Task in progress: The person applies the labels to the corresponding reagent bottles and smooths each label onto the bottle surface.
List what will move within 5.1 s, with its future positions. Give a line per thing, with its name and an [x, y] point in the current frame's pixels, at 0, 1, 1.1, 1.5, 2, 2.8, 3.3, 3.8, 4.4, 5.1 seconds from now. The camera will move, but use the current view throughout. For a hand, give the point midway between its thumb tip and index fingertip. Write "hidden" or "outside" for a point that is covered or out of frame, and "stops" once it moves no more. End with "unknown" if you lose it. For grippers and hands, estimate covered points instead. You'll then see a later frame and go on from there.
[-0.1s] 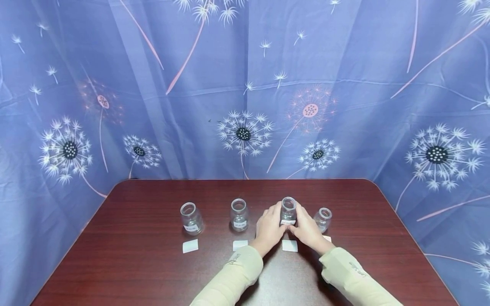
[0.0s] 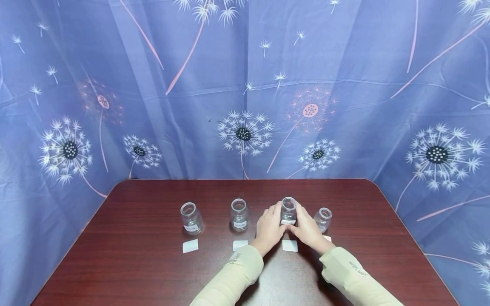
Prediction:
left hand: [287, 213] [286, 214] [287, 213] [285, 213] [285, 213] [295, 209] [317, 225] [320, 237] [321, 239] [322, 244]
right hand: [293, 213] [295, 214] [295, 213] [296, 212] [297, 212] [308, 211] [332, 220] [332, 237] [331, 240] [332, 243]

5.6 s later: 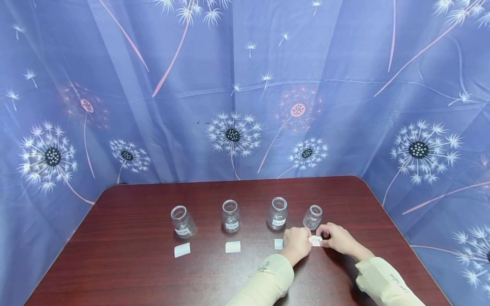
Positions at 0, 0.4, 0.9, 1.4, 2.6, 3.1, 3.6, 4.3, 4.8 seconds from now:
white label with writing: [315, 241] [315, 240] [316, 240] [315, 233] stops
left hand: [313, 241] [312, 240] [312, 239] [311, 231] [311, 232] [311, 234] [311, 236] stops
right hand: [322, 241] [321, 240] [324, 238] [325, 233] [319, 228] stops

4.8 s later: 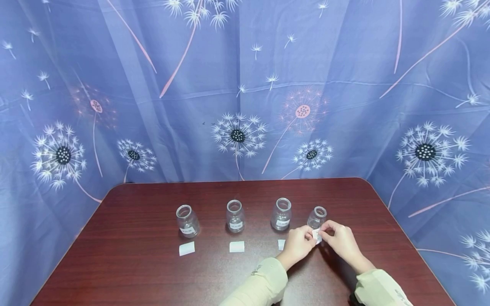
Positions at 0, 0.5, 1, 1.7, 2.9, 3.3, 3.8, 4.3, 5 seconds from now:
white label with writing: [317, 235] [315, 234] [315, 238] [316, 236] [324, 237] [330, 236] [328, 239] [323, 242] [319, 234]
white label backing paper: hidden hidden hidden hidden [315, 237] [318, 241] [321, 245] stops
right hand: [324, 232] [324, 235] [321, 238] [321, 239] [331, 237] [336, 233] [331, 234] [325, 237] [328, 230]

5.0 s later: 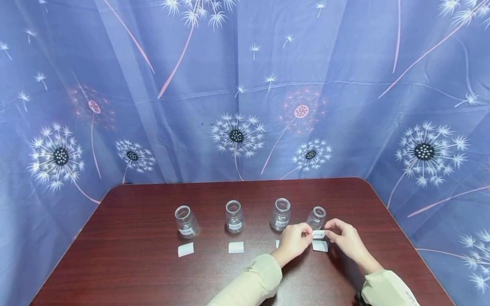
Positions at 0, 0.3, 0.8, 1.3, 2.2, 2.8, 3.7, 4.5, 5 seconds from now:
left hand: [314, 235] [317, 234] [317, 231] [316, 230] [313, 226] [318, 219] [316, 219] [317, 223] [317, 225]
right hand: [328, 230] [330, 230] [329, 228] [329, 226] [328, 225] [324, 219] [326, 220] [323, 222] [323, 223]

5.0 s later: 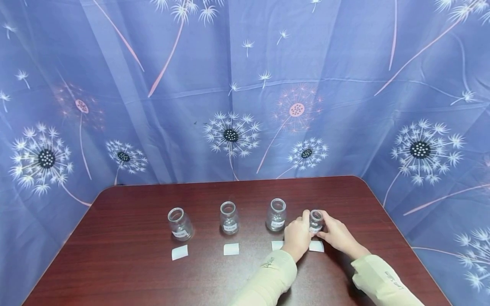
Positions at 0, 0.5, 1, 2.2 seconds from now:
left hand: [314, 225] [311, 224] [312, 222] [316, 204]
right hand: [319, 223] [321, 222] [323, 221] [329, 209]

